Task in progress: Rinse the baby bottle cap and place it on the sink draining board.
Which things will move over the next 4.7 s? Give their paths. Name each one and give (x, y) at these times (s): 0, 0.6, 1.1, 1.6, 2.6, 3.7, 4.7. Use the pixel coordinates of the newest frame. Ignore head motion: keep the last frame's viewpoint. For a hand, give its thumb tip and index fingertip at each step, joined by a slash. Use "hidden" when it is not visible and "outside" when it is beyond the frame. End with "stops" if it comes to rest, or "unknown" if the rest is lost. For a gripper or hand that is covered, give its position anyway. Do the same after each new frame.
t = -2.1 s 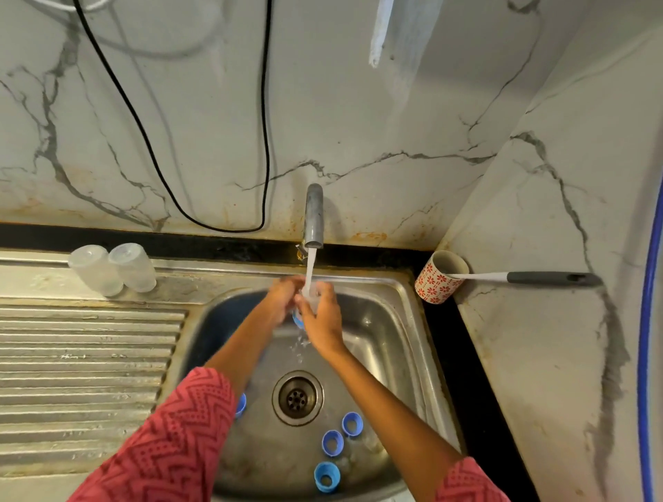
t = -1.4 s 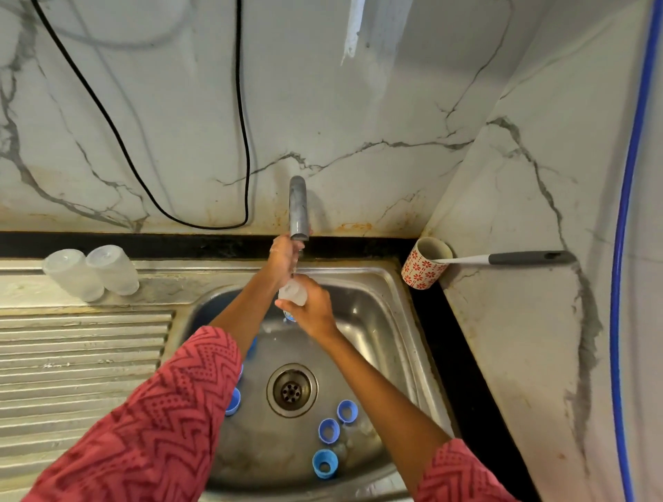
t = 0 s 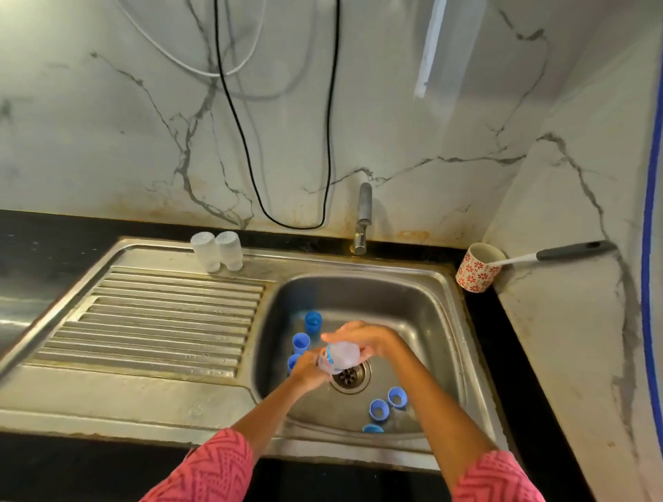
clear baby bottle with printed design: (339, 357) (256, 285) (169, 251) (172, 248) stops
light blue bottle cap: (294, 363) (294, 363) (294, 363) (294, 363) (294, 363) (323, 337) (356, 298)
left hand: (334, 374)/(334, 361) (213, 309)/(220, 310) (142, 281)/(148, 283) (157, 280)/(161, 283) (308, 350)/(311, 352) (325, 324)/(314, 328) (344, 285)/(356, 293)
right hand: (326, 340)/(331, 346) (228, 289)/(237, 261) (157, 252)/(158, 234) (159, 236)/(160, 220) (389, 376)/(386, 383) (367, 290)/(368, 280) (352, 285)/(355, 291)

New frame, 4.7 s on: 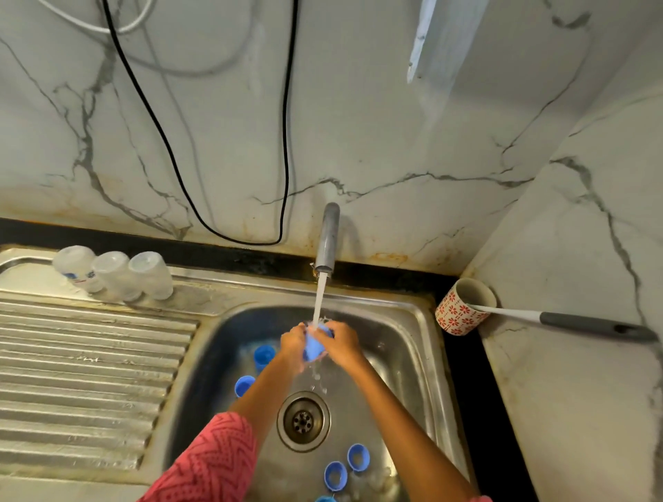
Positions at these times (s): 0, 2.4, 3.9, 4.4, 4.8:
light blue bottle cap: (316, 343) (316, 308) (316, 341) (304, 415) (146, 362)
left hand: (302, 324)/(317, 333) (313, 306)/(324, 308) (295, 290)/(298, 300) (284, 411)/(293, 415) (241, 422)/(244, 416)
right hand: (311, 329)/(315, 338) (315, 303)/(320, 302) (303, 361)/(309, 334) (305, 417)/(311, 388) (144, 369)/(153, 344)

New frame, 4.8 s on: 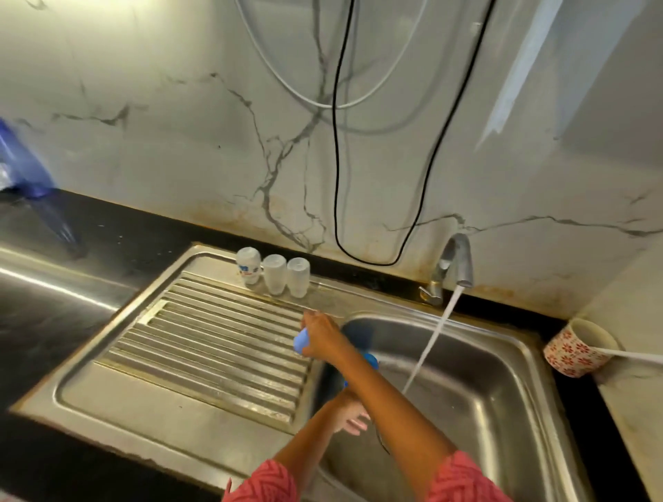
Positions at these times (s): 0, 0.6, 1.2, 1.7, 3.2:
light blue bottle cap: (302, 341) (286, 341) stops
light blue bottle cap: (352, 387) (352, 387) (367, 388) (379, 388) hidden
left hand: (367, 408)/(363, 406) (352, 413)/(358, 419) (368, 386)/(365, 365) (386, 395)/(375, 378) unknown
right hand: (304, 345)/(307, 328) (343, 334)/(350, 331) (442, 330)/(441, 328) (437, 292)/(441, 297) unknown

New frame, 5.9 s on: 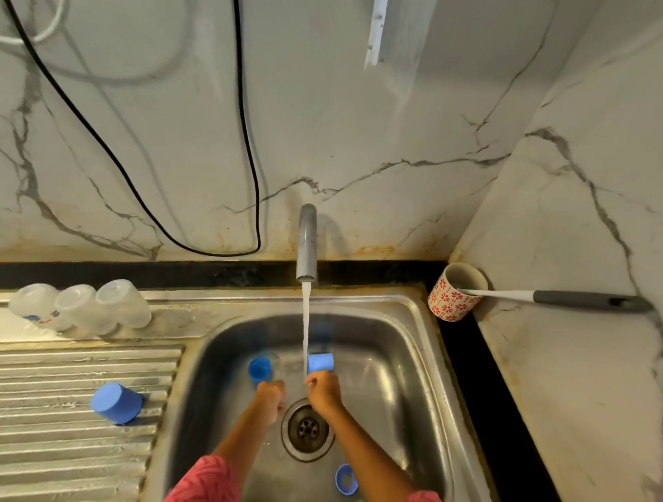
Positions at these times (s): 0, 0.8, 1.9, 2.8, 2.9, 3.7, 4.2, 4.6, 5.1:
light blue bottle cap: hidden (295, 348) (287, 333) (307, 338) (300, 347) (328, 435) (298, 476) (273, 477) outside

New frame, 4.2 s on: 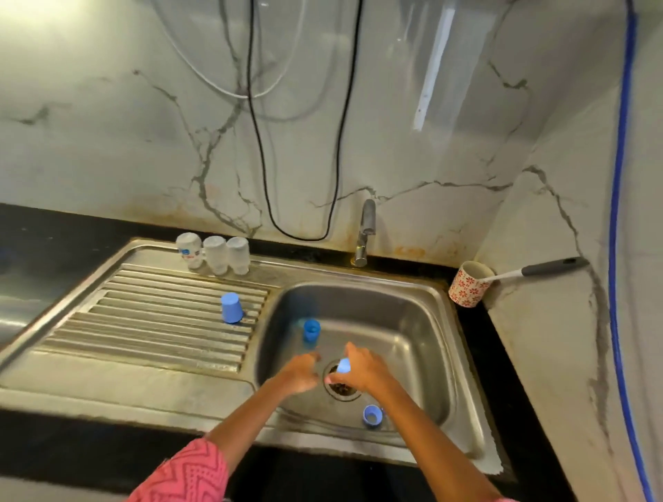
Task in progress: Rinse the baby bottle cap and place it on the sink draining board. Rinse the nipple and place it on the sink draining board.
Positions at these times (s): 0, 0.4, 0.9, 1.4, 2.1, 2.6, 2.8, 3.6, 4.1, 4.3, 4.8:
light blue bottle cap: (344, 366) (332, 350) (261, 359) (197, 319) (192, 308) (195, 303) stops
deep blue translucent bottle cap: (311, 330) (311, 330) (311, 330) (311, 330) (311, 330) (311, 330) (311, 330) (311, 330) (319, 337) (304, 346) (329, 352)
left hand: (317, 372)/(316, 352) (283, 369)/(291, 351) (192, 365)/(203, 355) (138, 330)/(149, 320) (144, 316)/(150, 314) (170, 308)/(182, 311) (204, 315)/(208, 317) (294, 358)/(295, 358) (302, 358)/(302, 359) (285, 360)/(286, 359) (335, 346)/(326, 340)
right hand: (324, 369)/(345, 353) (312, 357)/(327, 354) (241, 361)/(263, 348) (189, 325)/(198, 306) (198, 299)/(198, 292) (190, 274)/(196, 269) (219, 271)/(224, 276) (333, 359)/(333, 358) (327, 341)/(323, 339) (313, 342)/(312, 342) (337, 340)/(334, 344)

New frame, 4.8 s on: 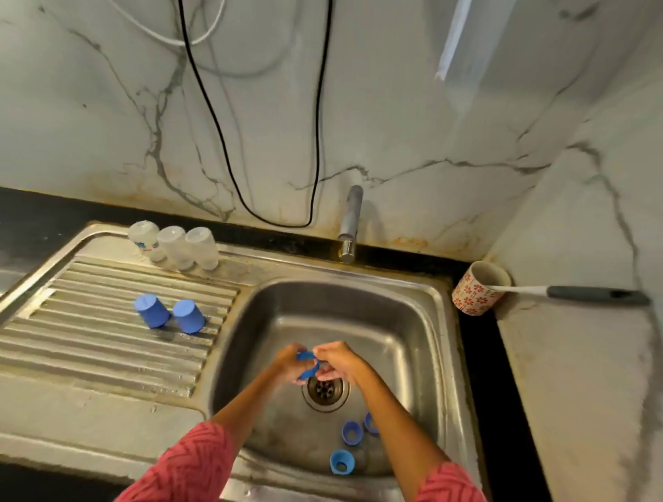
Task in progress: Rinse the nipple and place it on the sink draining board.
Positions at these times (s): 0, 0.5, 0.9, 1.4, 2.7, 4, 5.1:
deep blue translucent bottle cap: (308, 364) (315, 331) (308, 319) (329, 316) (333, 297) (343, 320) (176, 336)
metal tap handle: (347, 252) (347, 252) (344, 244) (343, 248) (344, 247) (342, 237) (326, 271)
left hand: (314, 360)/(306, 349) (318, 315)/(311, 321) (308, 303)/(307, 312) (331, 304)/(329, 311) (336, 294)/(340, 306) (340, 265)/(344, 257) (101, 383)/(118, 365)
right hand: (317, 352)/(313, 355) (345, 270)/(366, 251) (348, 239)/(344, 248) (346, 257)/(350, 255) (327, 315)/(327, 309) (335, 310)/(338, 310) (176, 357)/(160, 325)

